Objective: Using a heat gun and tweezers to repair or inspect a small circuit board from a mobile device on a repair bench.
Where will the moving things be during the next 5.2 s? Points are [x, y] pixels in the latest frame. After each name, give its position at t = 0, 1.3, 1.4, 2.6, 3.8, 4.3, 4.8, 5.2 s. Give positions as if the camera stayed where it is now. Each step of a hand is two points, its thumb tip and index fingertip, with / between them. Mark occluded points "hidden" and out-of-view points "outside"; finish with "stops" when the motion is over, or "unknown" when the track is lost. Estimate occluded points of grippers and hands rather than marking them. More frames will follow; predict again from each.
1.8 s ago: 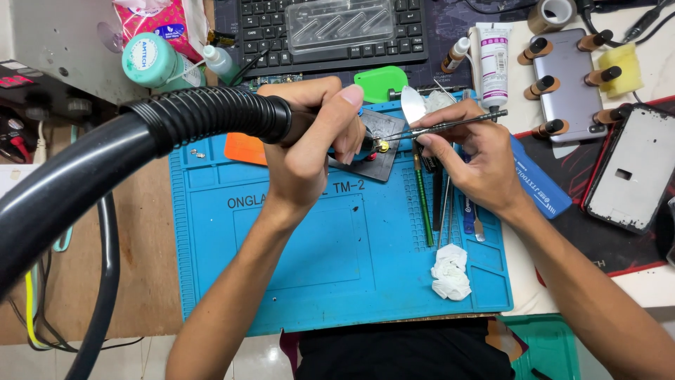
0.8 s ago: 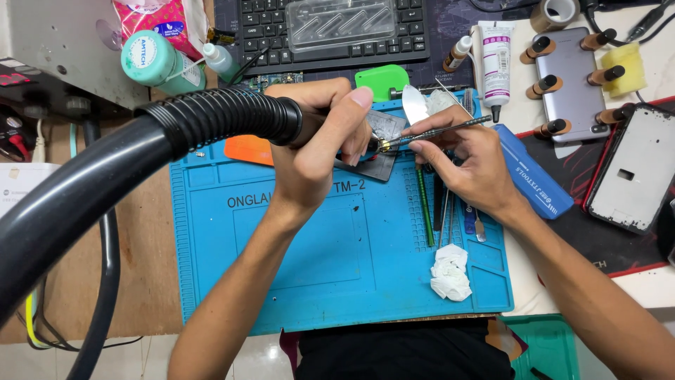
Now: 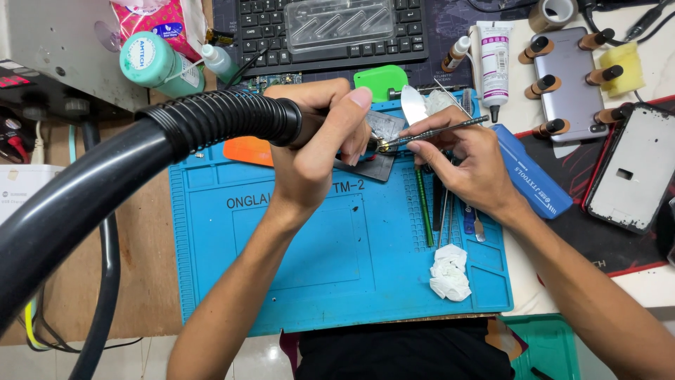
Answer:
black heat gun with hose: [314, 130] [310, 134] [309, 133] [268, 137] [270, 131] [270, 127] [273, 128] [277, 128]
thin dark metal tweezers tool: [437, 131] [436, 130] [436, 130] [432, 133] [413, 132] stops
left hand: [367, 91]/[342, 153] [364, 93]/[337, 155] [363, 93]/[337, 155] [319, 96]/[306, 160] [317, 91]/[301, 151] [319, 87]/[301, 151] [322, 86]/[303, 149] [322, 88]/[306, 149]
right hand: [411, 144]/[407, 135] [410, 143]/[408, 138] [410, 143]/[408, 137] [414, 145]/[411, 134] [390, 141]/[387, 134] stops

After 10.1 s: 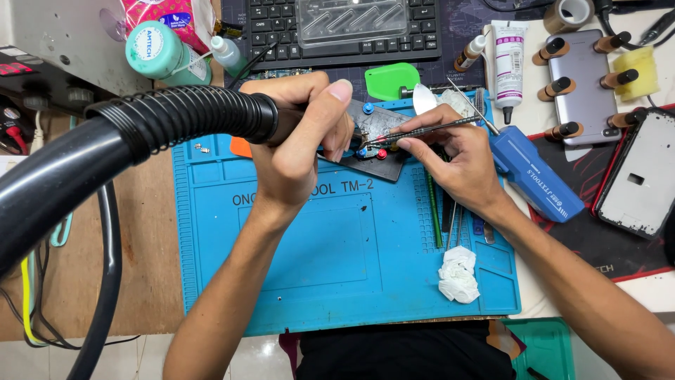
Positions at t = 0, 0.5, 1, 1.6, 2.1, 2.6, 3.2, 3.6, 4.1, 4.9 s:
black heat gun with hose: [293, 125] [287, 126] [289, 126] [290, 126] [292, 125] [291, 125] [234, 171] hidden hidden outside
thin dark metal tweezers tool: [426, 130] [425, 131] [426, 130] [425, 130] [425, 130] [425, 130] [468, 124] [397, 146] [210, 274] [236, 280]
left hand: [346, 85]/[325, 147] [342, 84]/[319, 148] [343, 85]/[323, 150] [343, 85]/[322, 147] [345, 85]/[324, 147] [345, 86]/[324, 147] [212, 106]/[244, 144] outside outside outside
right hand: [402, 139]/[400, 132] [403, 140]/[401, 132] [404, 139]/[401, 134] [401, 140]/[399, 132] [402, 140]/[398, 133] [401, 141]/[399, 133] [463, 123]/[448, 121] [394, 157]/[376, 164] [197, 280]/[176, 267] [244, 295]/[225, 277]

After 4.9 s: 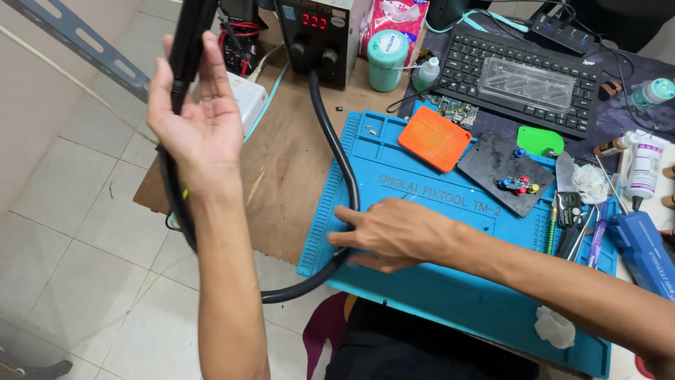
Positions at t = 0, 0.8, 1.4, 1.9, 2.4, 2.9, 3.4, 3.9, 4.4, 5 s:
black heat gun with hose: [194, 26] [240, 19] [245, 20] [250, 18] [268, 26] stops
thin dark metal tweezers tool: [350, 247] [372, 240] [376, 244] [392, 233] [440, 222] [488, 221] [613, 188] [608, 183] [561, 182] [555, 185]
crumpled stained tissue: [591, 184] [591, 184] [591, 184] [591, 184] [591, 184] [591, 184] [591, 184] [591, 184] [591, 184] [578, 179]
left hand: [163, 62]/[173, 42] [225, 40]/[234, 36] [224, 54]/[243, 67] [216, 62]/[242, 65] [221, 65]/[243, 69] [237, 63]/[255, 69] [476, 86]/[485, 98] [528, 140]/[524, 144] [526, 153]/[524, 153] [522, 148]/[520, 152]
right hand: [351, 263]/[343, 241] [368, 255]/[374, 233] [366, 256]/[360, 230] [398, 239]/[396, 234] [434, 226]/[438, 233] [469, 224]/[464, 224] [591, 178]/[602, 172] [601, 179]/[611, 175] [562, 189]/[568, 181] [586, 189]/[581, 176]

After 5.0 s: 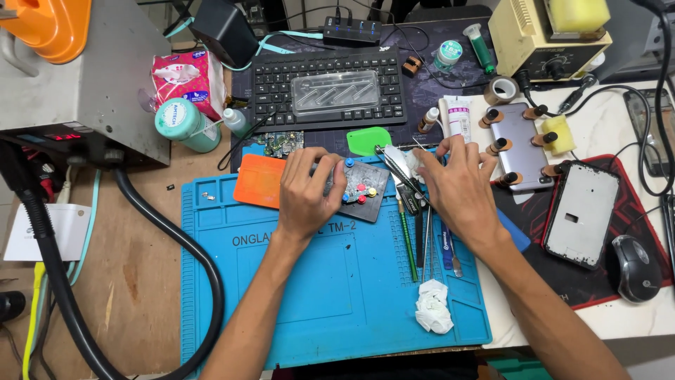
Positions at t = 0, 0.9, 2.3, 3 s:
crumpled stained tissue: [416, 160] [391, 174] [362, 160] [393, 176]
small translucent spray bottle: [237, 123] [237, 123] [226, 117] [315, 179]
left hand: [339, 162]/[341, 165] [293, 141]/[297, 146] [235, 113]/[205, 85] [325, 187]/[327, 142]
right hand: [426, 168]/[418, 156] [401, 159]/[390, 167] [354, 147]/[341, 155] [391, 184]/[386, 157]

